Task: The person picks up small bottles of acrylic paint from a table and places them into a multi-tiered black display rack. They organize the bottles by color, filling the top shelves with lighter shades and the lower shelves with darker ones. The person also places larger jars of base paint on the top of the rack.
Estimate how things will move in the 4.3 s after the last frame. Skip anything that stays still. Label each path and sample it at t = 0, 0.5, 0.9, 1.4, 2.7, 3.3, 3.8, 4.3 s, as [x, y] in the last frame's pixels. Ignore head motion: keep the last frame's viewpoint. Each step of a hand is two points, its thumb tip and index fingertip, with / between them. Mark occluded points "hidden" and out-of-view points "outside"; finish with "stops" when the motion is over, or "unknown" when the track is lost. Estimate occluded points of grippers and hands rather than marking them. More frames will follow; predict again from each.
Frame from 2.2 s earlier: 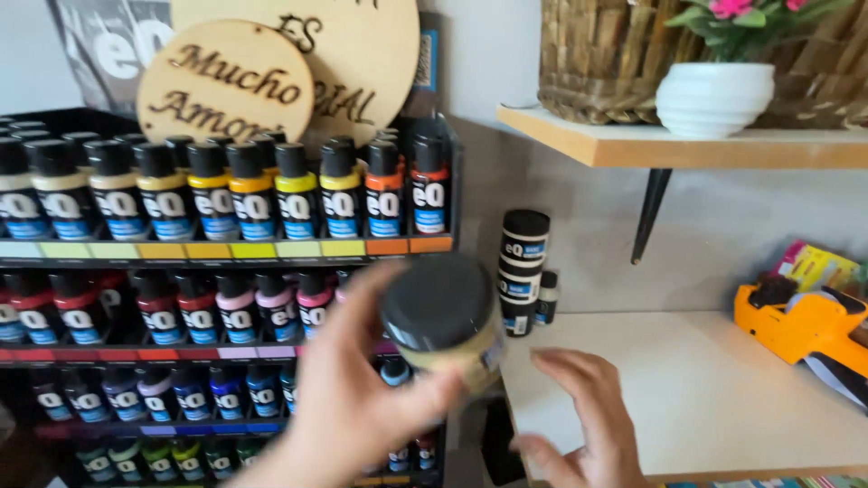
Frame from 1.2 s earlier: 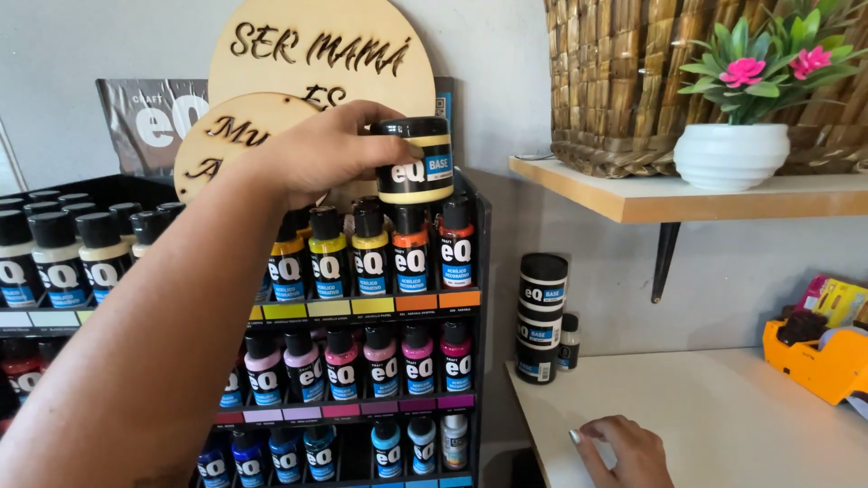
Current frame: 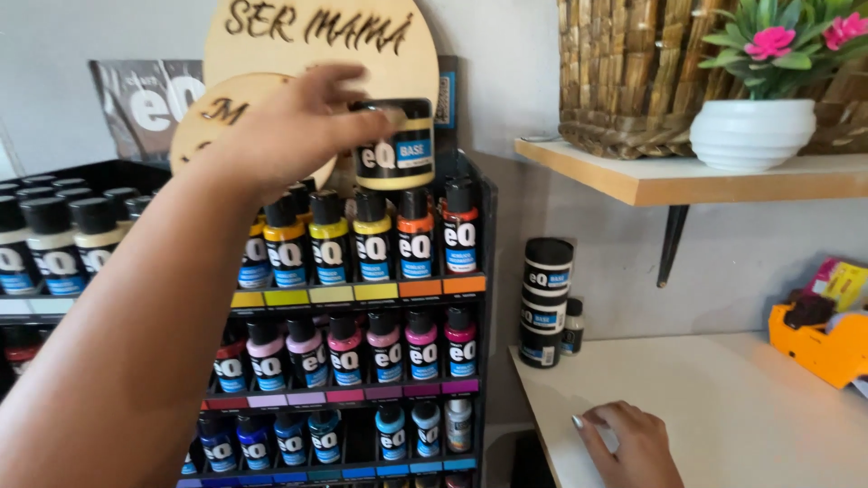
white base paint jar: [547, 264] [547, 264] [552, 271] [575, 284] [278, 137] [280, 149] [282, 149] [278, 164]
left hand: [397, 113]/[359, 71] [578, 402]/[552, 361] [582, 298]/[533, 284] [604, 305]/[553, 285] [309, 146]/[236, 120] [286, 139]/[268, 132] [296, 147]/[248, 116] outside
right hand: [580, 422]/[583, 420] [597, 426]/[596, 435] [595, 430]/[604, 449] [593, 435]/[608, 455] [588, 426]/[601, 445] stops

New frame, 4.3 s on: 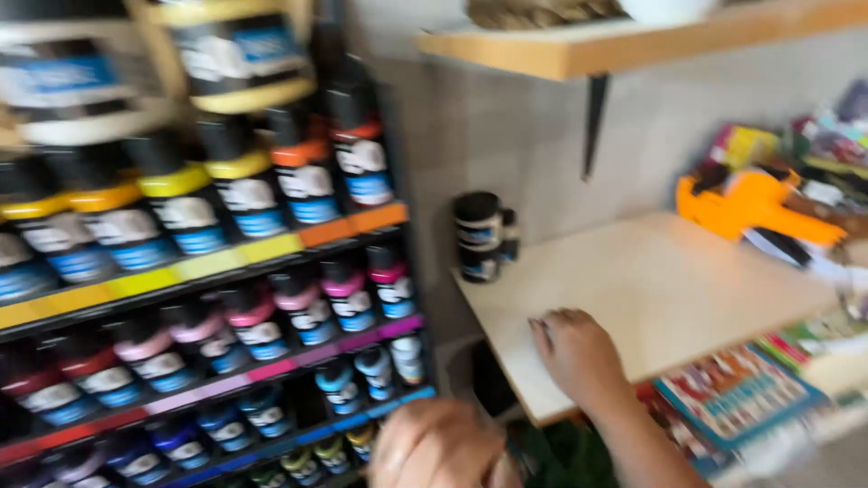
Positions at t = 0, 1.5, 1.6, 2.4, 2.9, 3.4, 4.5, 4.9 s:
white base paint jar: [477, 221] [516, 385] [471, 412] outside outside outside hidden hidden
left hand: [491, 434]/[495, 427] [553, 410]/[478, 340] [514, 450]/[422, 370] outside outside outside [519, 341]/[485, 304] [502, 263]/[449, 249]
right hand: [532, 324]/[542, 334] [542, 341]/[544, 335] [532, 327]/[546, 335] [537, 319]/[552, 334] [538, 314]/[551, 332] [540, 310]/[553, 328] [533, 323]/[548, 340] [535, 325]/[546, 335]

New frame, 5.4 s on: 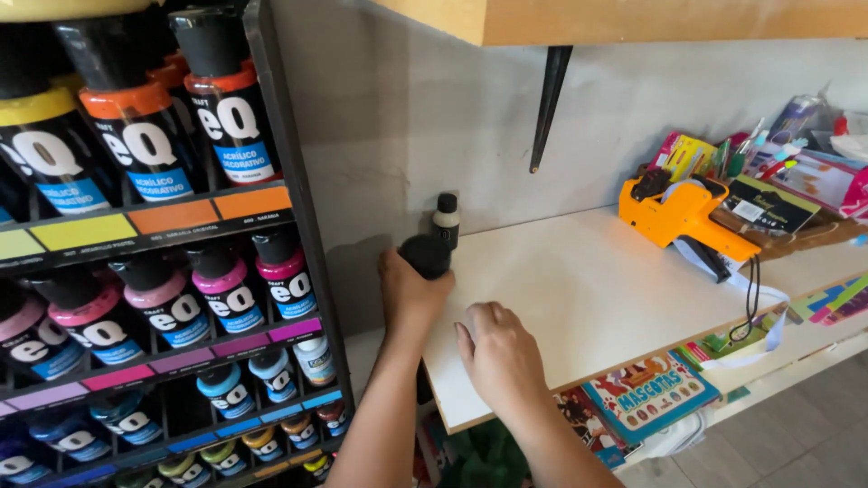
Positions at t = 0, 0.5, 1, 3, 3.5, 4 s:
black base paint jar: [425, 260] [450, 370] outside hidden hidden hidden
left hand: [450, 272]/[408, 258] [419, 399]/[407, 330] outside/[273, 434] unknown
right hand: [460, 328]/[472, 319] [464, 407]/[469, 353] outside/[343, 453] unknown

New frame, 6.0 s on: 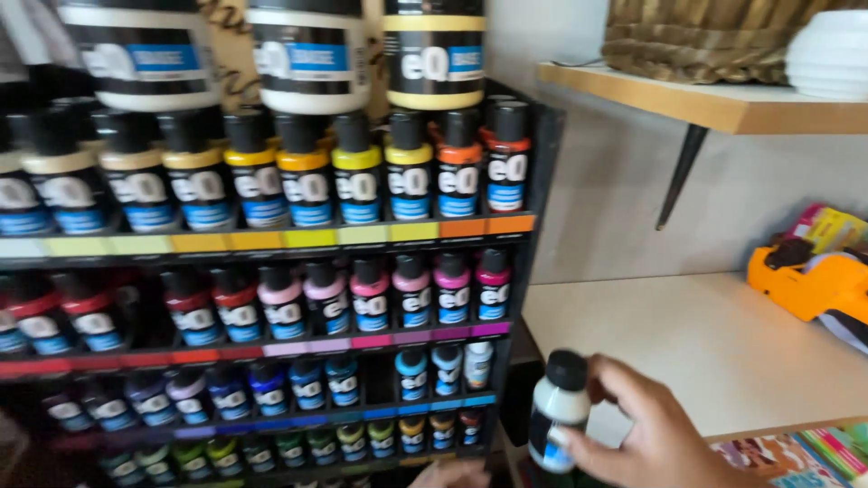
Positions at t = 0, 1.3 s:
small off-white paint bottle: [559, 412] [66, 426]
left hand: outside/[482, 463] [73, 479]/[49, 380]
right hand: [561, 430]/[565, 388] outside/[235, 466]

